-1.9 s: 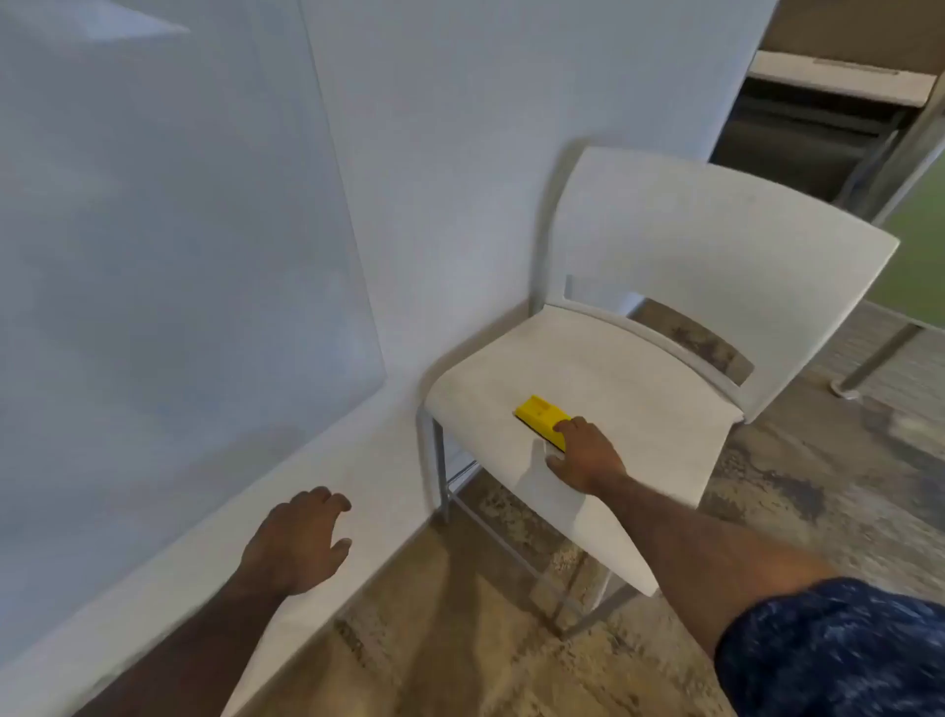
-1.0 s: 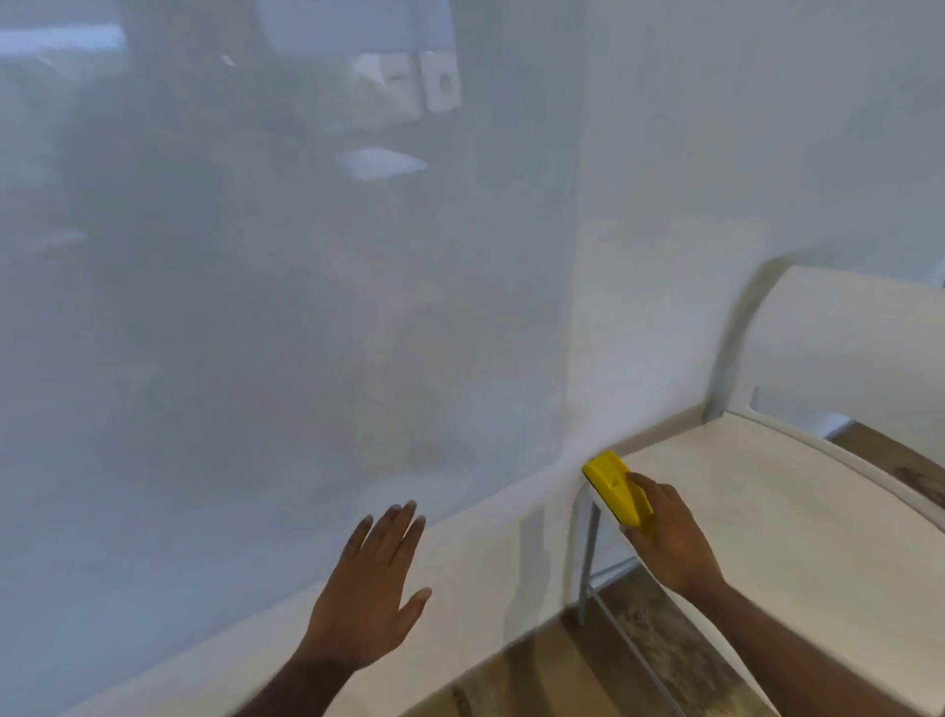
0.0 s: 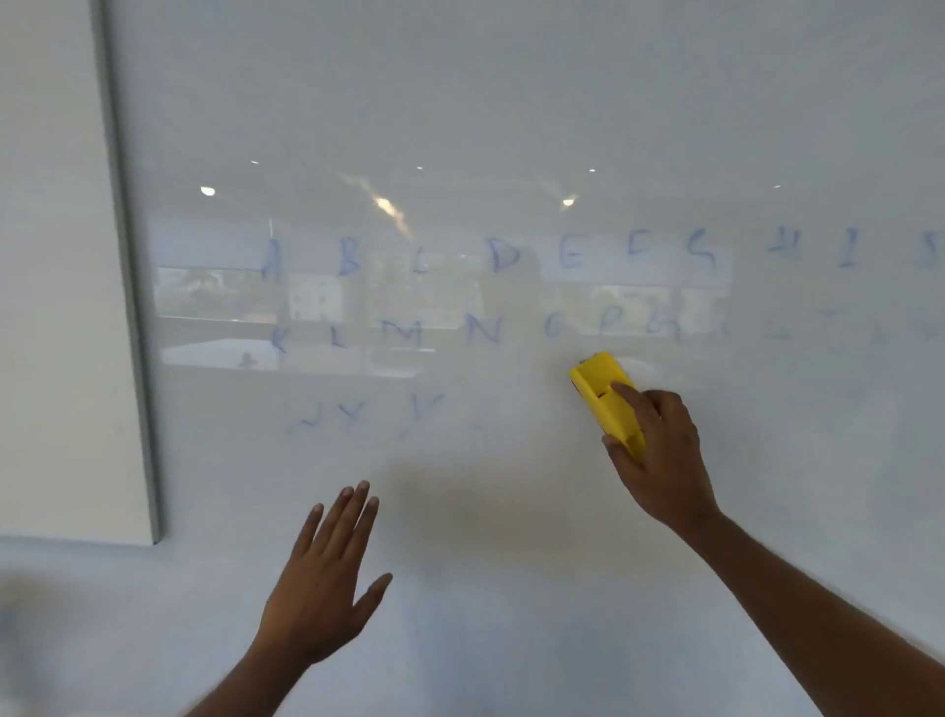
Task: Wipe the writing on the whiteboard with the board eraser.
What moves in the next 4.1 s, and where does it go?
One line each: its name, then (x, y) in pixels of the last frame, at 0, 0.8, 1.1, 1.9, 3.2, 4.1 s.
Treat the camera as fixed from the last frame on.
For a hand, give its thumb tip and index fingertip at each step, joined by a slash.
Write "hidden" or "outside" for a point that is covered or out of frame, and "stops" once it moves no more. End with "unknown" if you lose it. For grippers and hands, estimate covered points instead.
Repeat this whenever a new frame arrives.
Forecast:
yellow board eraser: (613, 401) (376, 270) (377, 216) (322, 307) (294, 291) (301, 420)
left hand: (386, 576)/(369, 503) (228, 375)/(208, 319) (222, 372)/(215, 325) (249, 373)/(231, 328) (250, 380)/(229, 334) (240, 388)/(225, 343)
right hand: (609, 444)/(620, 389) (396, 309)/(378, 264) (399, 252)/(376, 209) (353, 322)/(312, 297) (326, 312)/(284, 283) (333, 426)/(293, 415)

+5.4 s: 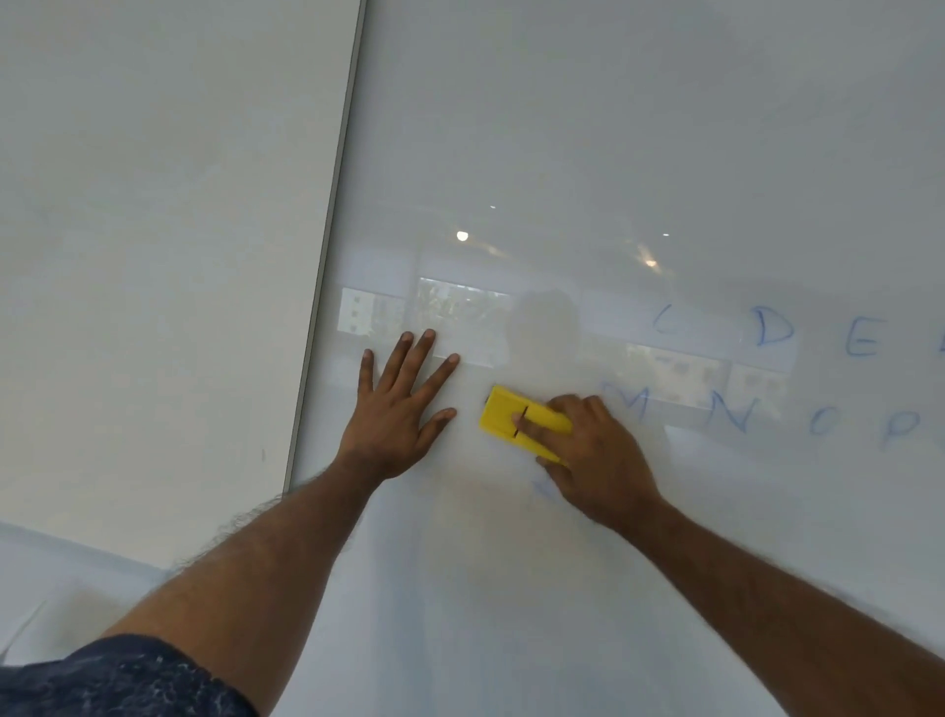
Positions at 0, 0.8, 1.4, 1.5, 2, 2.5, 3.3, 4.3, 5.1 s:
yellow board eraser: (526, 423) (562, 527) (593, 517) (623, 445) (619, 472) (629, 433) (646, 392) (689, 310) (688, 424)
left hand: (449, 407)/(449, 354) (447, 406)/(445, 354) (448, 408)/(446, 355) (452, 408)/(446, 355) (531, 418)/(527, 357) (531, 418)/(526, 359) (528, 421)/(522, 362) (539, 433)/(543, 370) (589, 411)/(578, 346)
right hand: (541, 461)/(517, 418) (596, 545)/(556, 520) (631, 534)/(588, 505) (647, 473)/(622, 433) (640, 496)/(617, 459) (655, 462)/(629, 419) (656, 435)/(645, 386) (704, 352)/(691, 298) (717, 451)/(686, 413)

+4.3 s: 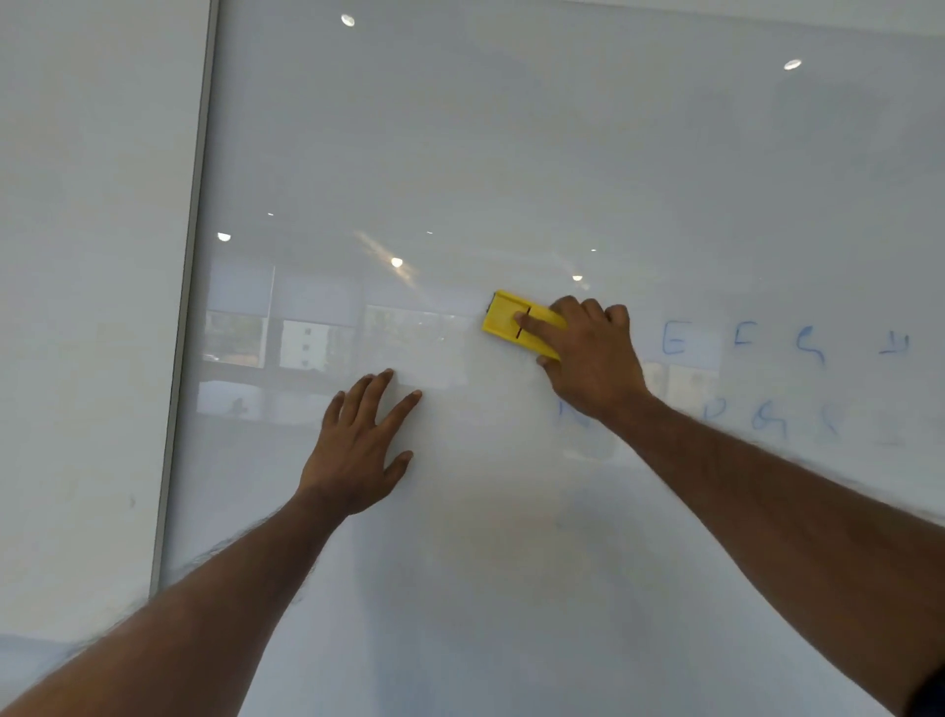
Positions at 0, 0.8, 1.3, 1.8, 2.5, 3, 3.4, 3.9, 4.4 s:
yellow board eraser: (526, 325) (537, 427) (550, 465) (568, 522) (612, 460) (612, 460) (609, 436) (620, 392) (629, 337)
left hand: (409, 450)/(410, 390) (448, 424)/(438, 365) (470, 427)/(467, 364) (467, 445)/(465, 377) (486, 434)/(481, 363) (499, 422)/(487, 356) (522, 414)/(510, 350) (520, 416)/(508, 357) (518, 416)/(506, 359)
right hand: (543, 362)/(525, 315) (564, 449)/(533, 418) (578, 482)/(546, 457) (607, 533)/(565, 517) (646, 478)/(609, 450) (642, 483)/(612, 448) (634, 462)/(608, 424) (642, 429)/(623, 382) (641, 372)/(628, 324)

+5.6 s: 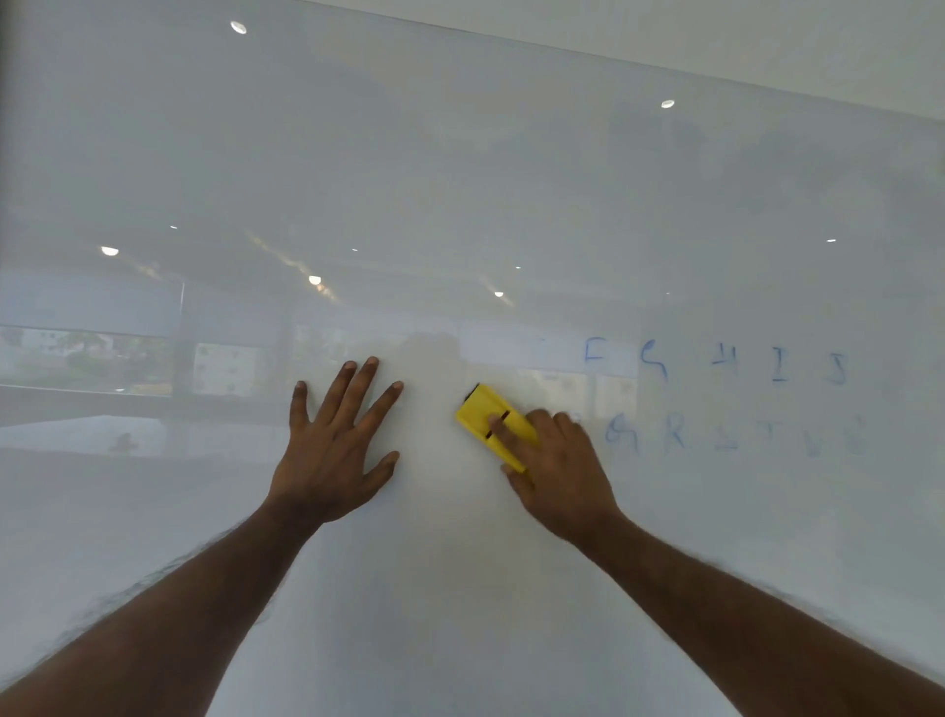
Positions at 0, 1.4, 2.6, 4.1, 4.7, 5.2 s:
yellow board eraser: (496, 426) (519, 445) (617, 381) (607, 379) (576, 417) (610, 365)
left hand: (394, 451)/(393, 384) (427, 438)/(416, 373) (481, 421)/(476, 364) (473, 414)/(468, 363) (473, 415)/(445, 361) (473, 415)/(447, 362)
right hand: (509, 471)/(497, 419) (527, 490)/(519, 441) (607, 423)/(622, 377) (604, 420)/(610, 372) (591, 458)/(580, 410) (620, 403)/(614, 357)

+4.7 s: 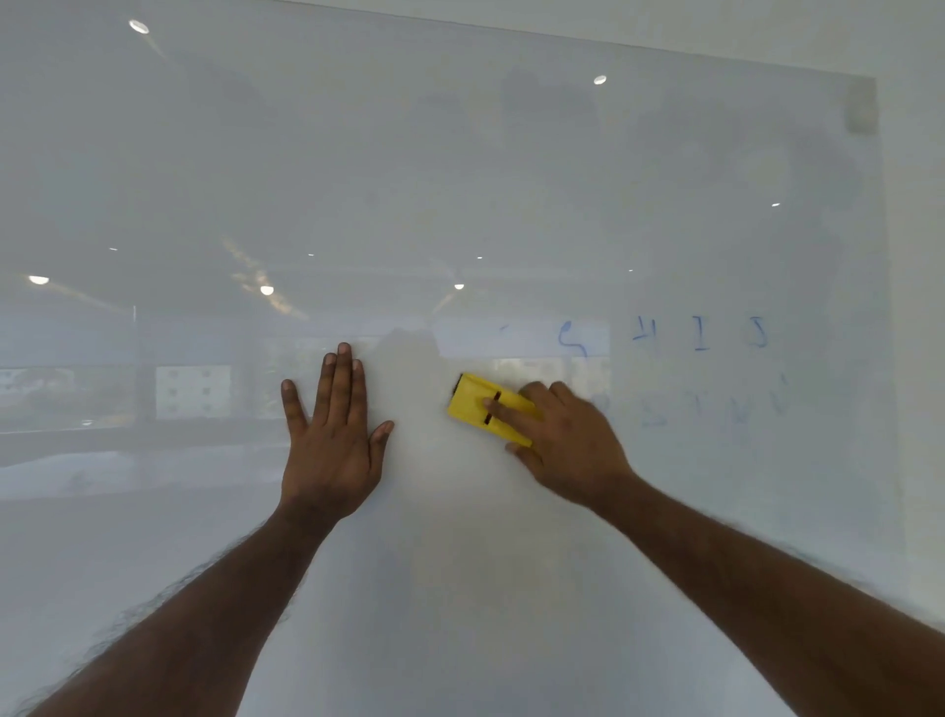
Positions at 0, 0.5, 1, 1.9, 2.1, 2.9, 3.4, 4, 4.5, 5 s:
yellow board eraser: (493, 409) (523, 352) (564, 364) (584, 419) (602, 393) (621, 383) (626, 354) (591, 343) (603, 390) (648, 396)
left hand: (384, 420)/(351, 366) (384, 420)/(352, 367) (383, 420)/(351, 368) (463, 421)/(440, 365) (464, 421)/(441, 364) (465, 422)/(440, 365) (480, 429)/(467, 373) (491, 405)/(477, 349) (520, 390)/(514, 337) (543, 390)/(526, 338)
right hand: (512, 451)/(496, 402) (537, 390)/(526, 343) (575, 402)/(566, 356) (600, 458)/(588, 413) (597, 438)/(603, 391) (627, 424)/(624, 377) (625, 392)/(629, 345) (596, 384)/(591, 336) (615, 430)/(603, 383) (660, 437)/(651, 391)

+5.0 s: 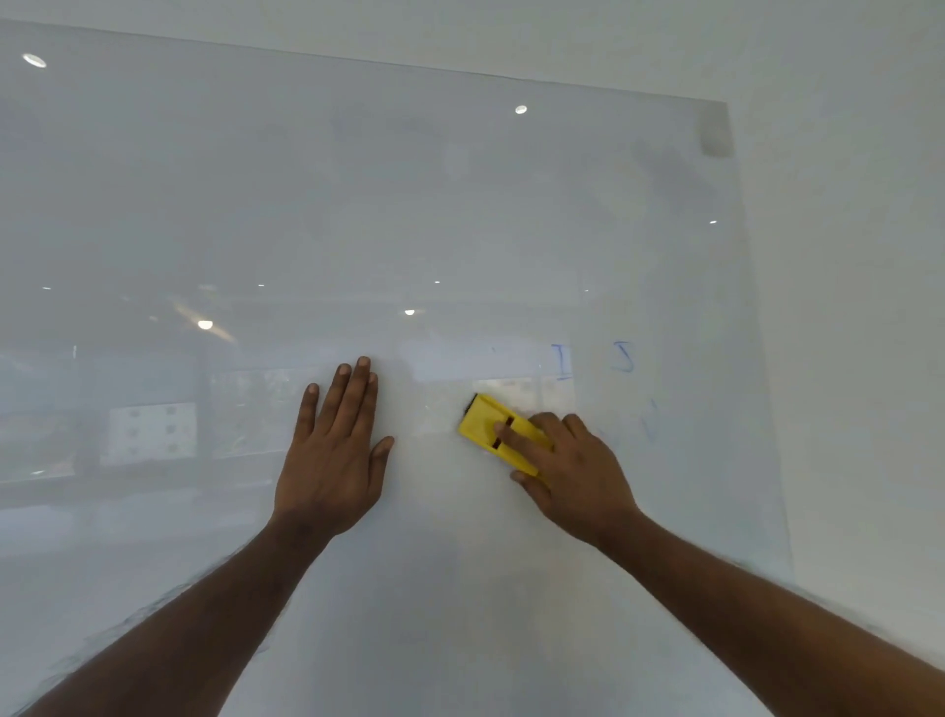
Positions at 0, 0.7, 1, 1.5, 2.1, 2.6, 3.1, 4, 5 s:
yellow board eraser: (501, 433) (520, 392) (506, 404) (563, 380) (492, 439) (561, 460) (587, 453) (639, 385) (647, 352)
left hand: (382, 435)/(365, 378) (384, 435)/(366, 378) (383, 437)/(366, 381) (385, 439)/(367, 384) (386, 440)/(368, 385) (407, 437)/(394, 383) (449, 448)/(447, 396) stops
right hand: (515, 478)/(501, 429) (539, 429)/(521, 385) (520, 445)/(508, 395) (565, 422)/(564, 374) (515, 479)/(491, 432) (572, 506)/(561, 453) (592, 494)/(586, 445) (642, 416)/(642, 371) (650, 383)/(655, 340)

